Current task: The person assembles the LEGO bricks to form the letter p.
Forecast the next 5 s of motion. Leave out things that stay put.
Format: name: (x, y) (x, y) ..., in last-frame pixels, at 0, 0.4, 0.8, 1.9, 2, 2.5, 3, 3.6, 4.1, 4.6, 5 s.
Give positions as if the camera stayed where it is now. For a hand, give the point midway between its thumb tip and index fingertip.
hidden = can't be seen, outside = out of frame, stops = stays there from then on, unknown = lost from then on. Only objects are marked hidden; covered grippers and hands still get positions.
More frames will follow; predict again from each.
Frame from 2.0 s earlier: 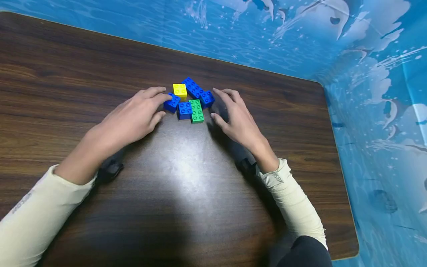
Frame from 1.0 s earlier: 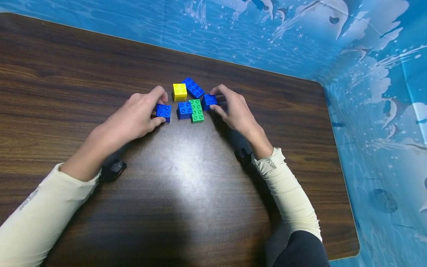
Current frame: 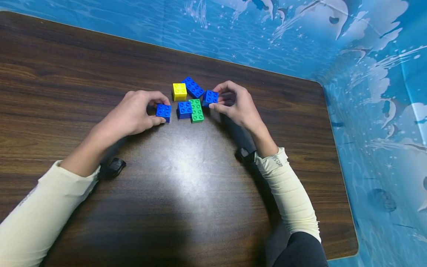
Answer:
blue 2x2 brick: (210, 99) (207, 96) (201, 95) (173, 102) (170, 103) (165, 105) stops
right hand: (208, 99) (204, 97) (197, 95) (168, 103) (166, 104) (161, 106) (160, 106) (160, 106) (173, 96) (191, 100) (196, 110)

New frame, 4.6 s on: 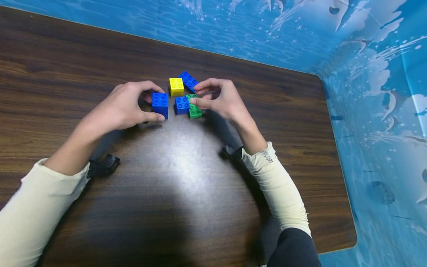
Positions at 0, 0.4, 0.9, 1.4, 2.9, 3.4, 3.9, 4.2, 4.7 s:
green 2x4 brick: (194, 108) (194, 108) (193, 104) (193, 103) (194, 91) (181, 91) (167, 94) (166, 96) (163, 97)
right hand: (188, 95) (193, 106) (190, 108) (193, 107) (196, 95) (185, 94) (173, 96) (171, 97) (170, 98)

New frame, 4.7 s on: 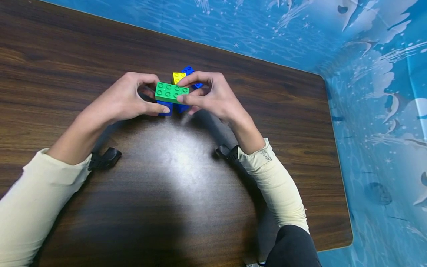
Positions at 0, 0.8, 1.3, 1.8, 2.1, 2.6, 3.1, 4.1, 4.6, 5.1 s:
blue 2x2 brick: (183, 108) (183, 108) (183, 108) (183, 108) (183, 108) (182, 106) (181, 107) (198, 89) (195, 81) (186, 76)
left hand: (161, 104) (161, 105) (162, 105) (163, 104) (163, 101) (161, 92) (163, 95) stops
right hand: (174, 93) (174, 95) (175, 96) (185, 86) (186, 91) (180, 102) (182, 100) (199, 89) (197, 83) (189, 77)

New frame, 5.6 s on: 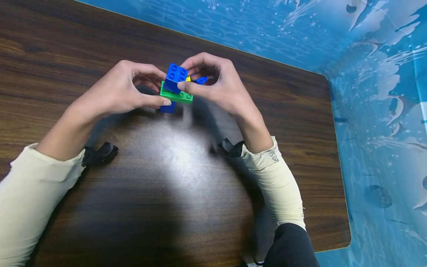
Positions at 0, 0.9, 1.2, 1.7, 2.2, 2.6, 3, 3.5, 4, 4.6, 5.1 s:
yellow 2x2 brick: (188, 79) (188, 79) (188, 79) (188, 79) (188, 79) (188, 79) (185, 77) (194, 76) (199, 74) (201, 77) (199, 84)
left hand: (165, 93) (163, 97) (161, 97) (162, 97) (162, 95) (164, 94) (165, 85) (169, 84) (169, 83) (169, 85) (167, 88)
right hand: (177, 78) (169, 81) (168, 80) (182, 67) (181, 66) (181, 73) (184, 76) (192, 74) (199, 72) (203, 76) (200, 83)

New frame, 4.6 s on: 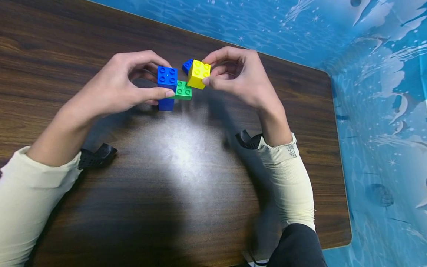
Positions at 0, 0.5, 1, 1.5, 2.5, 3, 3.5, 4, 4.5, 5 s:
yellow 2x2 brick: (199, 74) (196, 82) stops
blue 2x4 brick: (187, 66) (187, 66) (187, 66) (187, 66) (187, 66) (187, 66) (187, 66) (187, 66) (195, 68) (199, 69)
left hand: (167, 82) (165, 85) (165, 87) (164, 88) (163, 89) stops
right hand: (201, 73) (199, 81) (195, 81) (197, 83) (195, 79) (205, 64) (204, 73) (199, 76) (197, 78) (203, 77)

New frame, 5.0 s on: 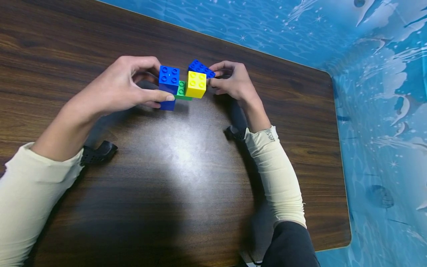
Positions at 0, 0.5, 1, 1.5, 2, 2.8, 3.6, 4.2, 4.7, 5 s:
blue 2x2 brick: (169, 79) (169, 78) (169, 78) (169, 78) (169, 79) (169, 87) (169, 87) (169, 88) (169, 87) (171, 82)
blue 2x4 brick: (202, 70) (205, 65) (206, 63) (202, 60) (189, 61) (178, 72) (177, 72) (177, 77) (176, 77) (179, 67)
left hand: (164, 92) (164, 92) (164, 92) (164, 93) (166, 92) (167, 90) (168, 91) (168, 91) (169, 90) (169, 84)
right hand: (204, 77) (207, 70) (209, 67) (207, 64) (199, 66) (187, 74) (188, 76) (188, 78) (187, 75) (189, 68)

